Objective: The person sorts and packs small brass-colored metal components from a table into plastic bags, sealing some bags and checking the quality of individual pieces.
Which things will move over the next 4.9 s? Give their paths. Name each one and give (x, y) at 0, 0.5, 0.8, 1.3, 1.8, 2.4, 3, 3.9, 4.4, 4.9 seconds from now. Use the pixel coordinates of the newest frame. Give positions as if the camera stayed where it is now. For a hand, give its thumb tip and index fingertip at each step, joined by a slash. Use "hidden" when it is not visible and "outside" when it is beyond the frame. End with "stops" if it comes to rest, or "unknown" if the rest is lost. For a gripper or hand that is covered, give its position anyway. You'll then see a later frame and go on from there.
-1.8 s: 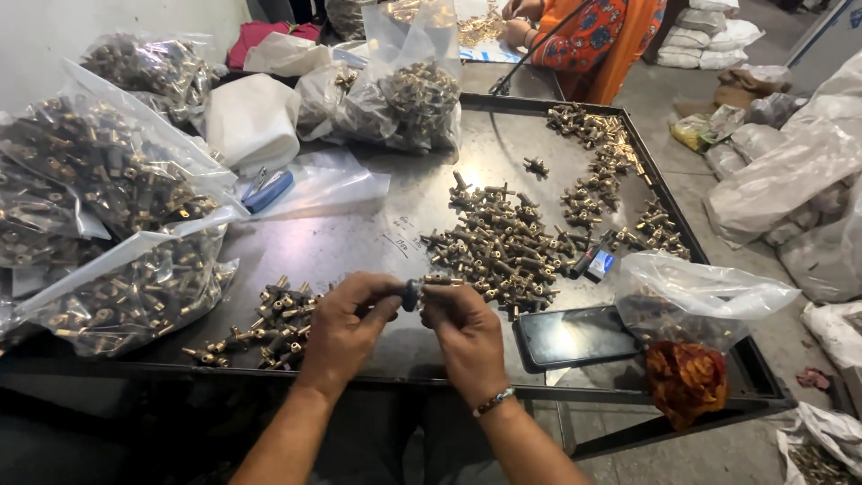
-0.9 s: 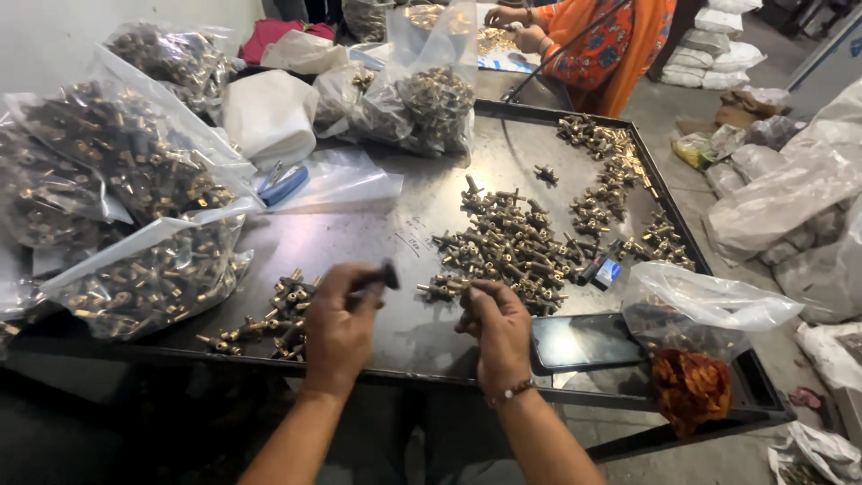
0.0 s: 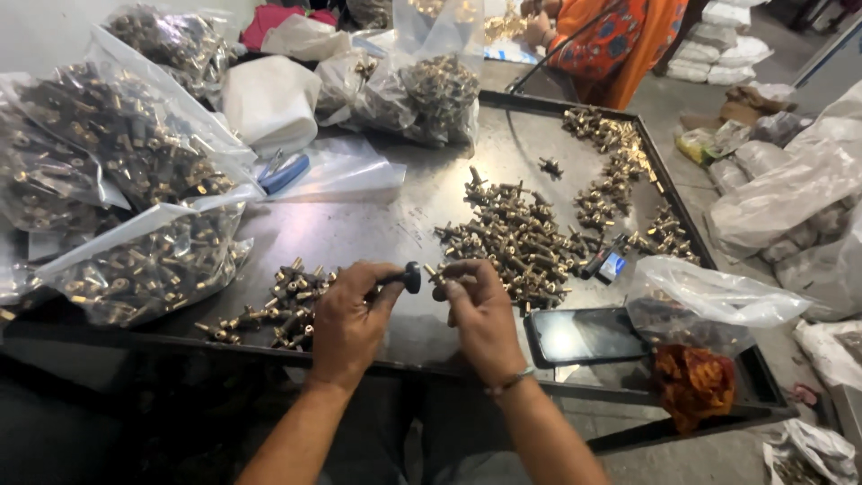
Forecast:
black round-headed gauge tool: (404, 278) (407, 285) (413, 272) (409, 282) (418, 286) (399, 276) (395, 273) (403, 286) (378, 267) (390, 278)
small brass valve fitting: (439, 282) (441, 300) (437, 276) (438, 287) (451, 289) (351, 238) stops
small brass valve fitting: hidden hidden hidden hidden hidden (445, 269) (427, 275) (428, 292) (369, 251) (369, 251)
left hand: (400, 287)/(396, 273) (406, 293)/(403, 276) (406, 283)/(408, 265) (403, 290)/(407, 283) (410, 297)/(405, 281) (396, 286)/(386, 272) (392, 285)/(390, 270) (395, 300)/(394, 282) (376, 282)/(368, 269) (385, 289)/(376, 274)
right hand: (447, 286)/(450, 276) (448, 295)/(441, 297) (443, 279)/(435, 276) (436, 291)/(430, 281) (447, 275)/(446, 294) (446, 273)/(452, 267) (437, 271)/(434, 265) (429, 282)/(429, 286) (468, 242)/(469, 211) (478, 292)/(484, 282)

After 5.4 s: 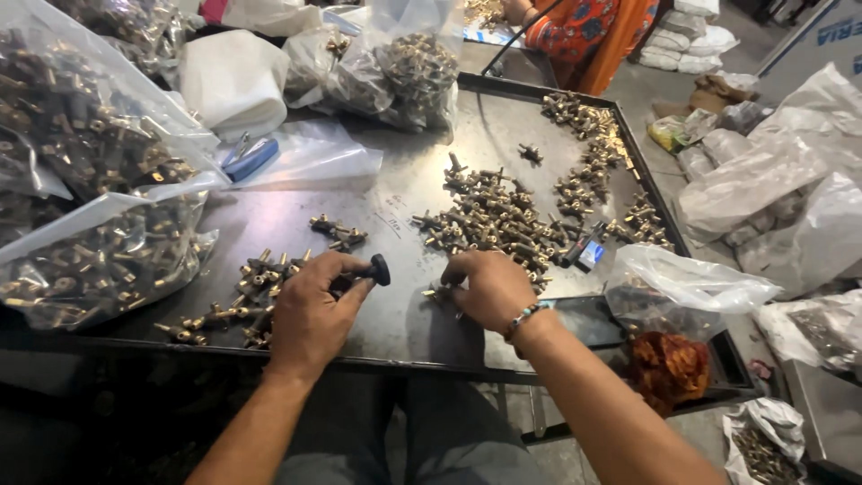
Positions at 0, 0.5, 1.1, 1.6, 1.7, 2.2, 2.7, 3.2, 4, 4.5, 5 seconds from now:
black round-headed gauge tool: (373, 271) (378, 270) (386, 278) (360, 274) (361, 273) (345, 255) (370, 272) (373, 270) (374, 278) (372, 275) (380, 278)
small brass valve fitting: (442, 291) (413, 273) (410, 283) (385, 274) (387, 272) hidden hidden hidden hidden hidden hidden
small brass valve fitting: hidden hidden hidden hidden hidden (462, 316) (426, 285) (402, 279) (394, 278) (394, 278) hidden
left hand: (370, 283)/(361, 267) (373, 279)/(369, 263) (380, 291)/(380, 273) (354, 287)/(347, 268) (350, 284)/(343, 267) (341, 269)/(328, 255) (366, 284)/(357, 267) (366, 281)/(361, 263) (366, 292)/(364, 273) (363, 287)/(363, 273) (378, 293)/(370, 277)
right hand: (456, 291)/(449, 274) (421, 276)/(414, 268) (415, 279)/(405, 274) (383, 256)/(388, 283) (378, 251)/(382, 276) (463, 296)/(438, 274) (429, 279)/(419, 269) (413, 274)/(399, 275) (401, 273)/(386, 274) (400, 272)/(394, 276) (441, 265)/(434, 274)

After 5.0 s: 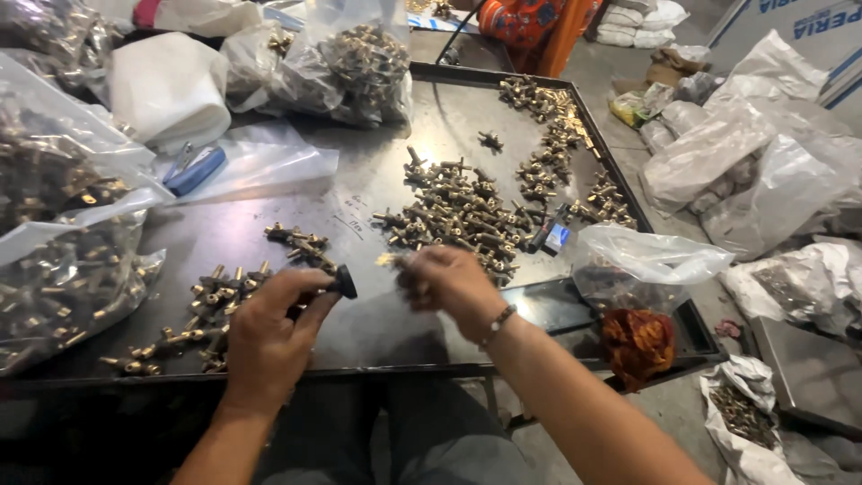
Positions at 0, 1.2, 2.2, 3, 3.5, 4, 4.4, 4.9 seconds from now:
black round-headed gauge tool: (339, 282) (329, 277) (338, 295) (318, 273) (322, 274) (335, 283) (335, 296) (343, 291)
small brass valve fitting: (400, 267) (377, 276) (364, 296) hidden hidden hidden hidden hidden
small brass valve fitting: hidden hidden hidden (395, 245) (370, 277) (368, 284) (355, 291) (369, 290)
left hand: (338, 297)/(329, 281) (329, 291)/(319, 275) (330, 300)/(332, 284) (317, 289)/(303, 277) (318, 287)/(308, 273) (330, 296)/(326, 278) (326, 295)/(330, 281) (334, 303)/(331, 285)
right hand: (404, 261)/(398, 271) (387, 270)/(377, 278) (373, 295)/(371, 308) (410, 239)/(403, 237) (366, 280)/(371, 269) (379, 287)/(374, 275) (369, 299)/(362, 288) (377, 287)/(372, 281)

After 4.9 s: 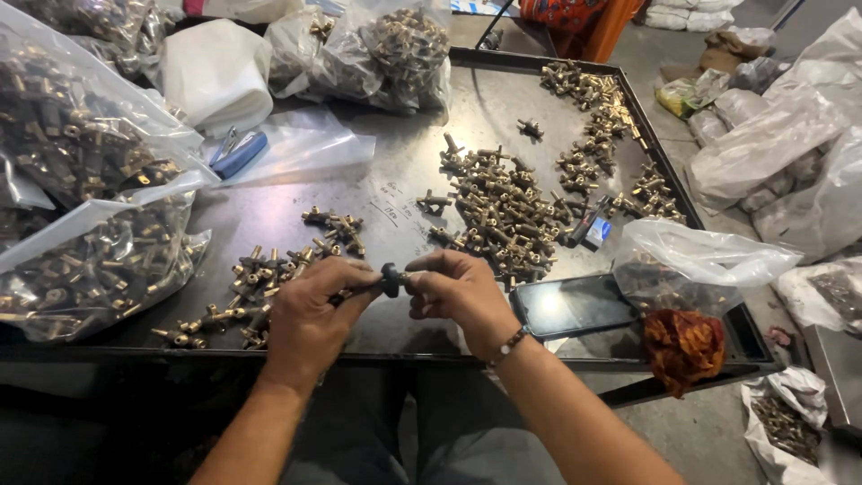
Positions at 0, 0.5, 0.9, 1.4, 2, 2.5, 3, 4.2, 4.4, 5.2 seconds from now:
black round-headed gauge tool: (384, 280) (337, 253) (336, 257) (339, 249) (391, 276) (391, 281) (387, 272) (387, 279) (382, 283) (360, 258)
small brass valve fitting: hidden hidden (420, 229) (421, 270) (415, 279) (416, 285) (372, 216) hidden hidden hidden
small brass valve fitting: (434, 202) (434, 202) (434, 202) (434, 202) (434, 202) (434, 202) (434, 202) (412, 277) (406, 280) hidden
left hand: (375, 291)/(373, 274) (333, 264)/(321, 252) (335, 264)/(325, 250) (337, 254)/(332, 232) (382, 282)/(386, 267) (386, 293)/(383, 275) (381, 286)/(374, 270) (378, 287)/(377, 271) (372, 281)/(379, 274) (356, 272)/(349, 260)
right hand: (417, 277)/(411, 271) (430, 228)/(432, 211) (421, 230)/(428, 223) (429, 279)/(429, 265) (423, 286)/(419, 273) (424, 283)/(419, 275) (421, 211)/(428, 176) (421, 285)/(409, 269) (419, 290)/(406, 271) (443, 227)/(426, 199)

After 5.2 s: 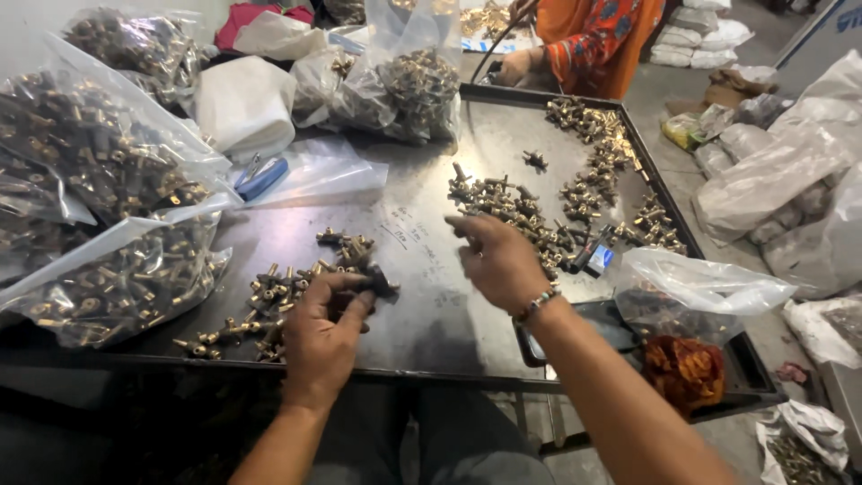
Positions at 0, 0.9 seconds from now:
black round-headed gauge tool: (374, 280) (390, 294)
left hand: (369, 294)/(363, 282) (383, 303)/(380, 290)
right hand: (453, 253)/(439, 226) (468, 268)/(462, 266)

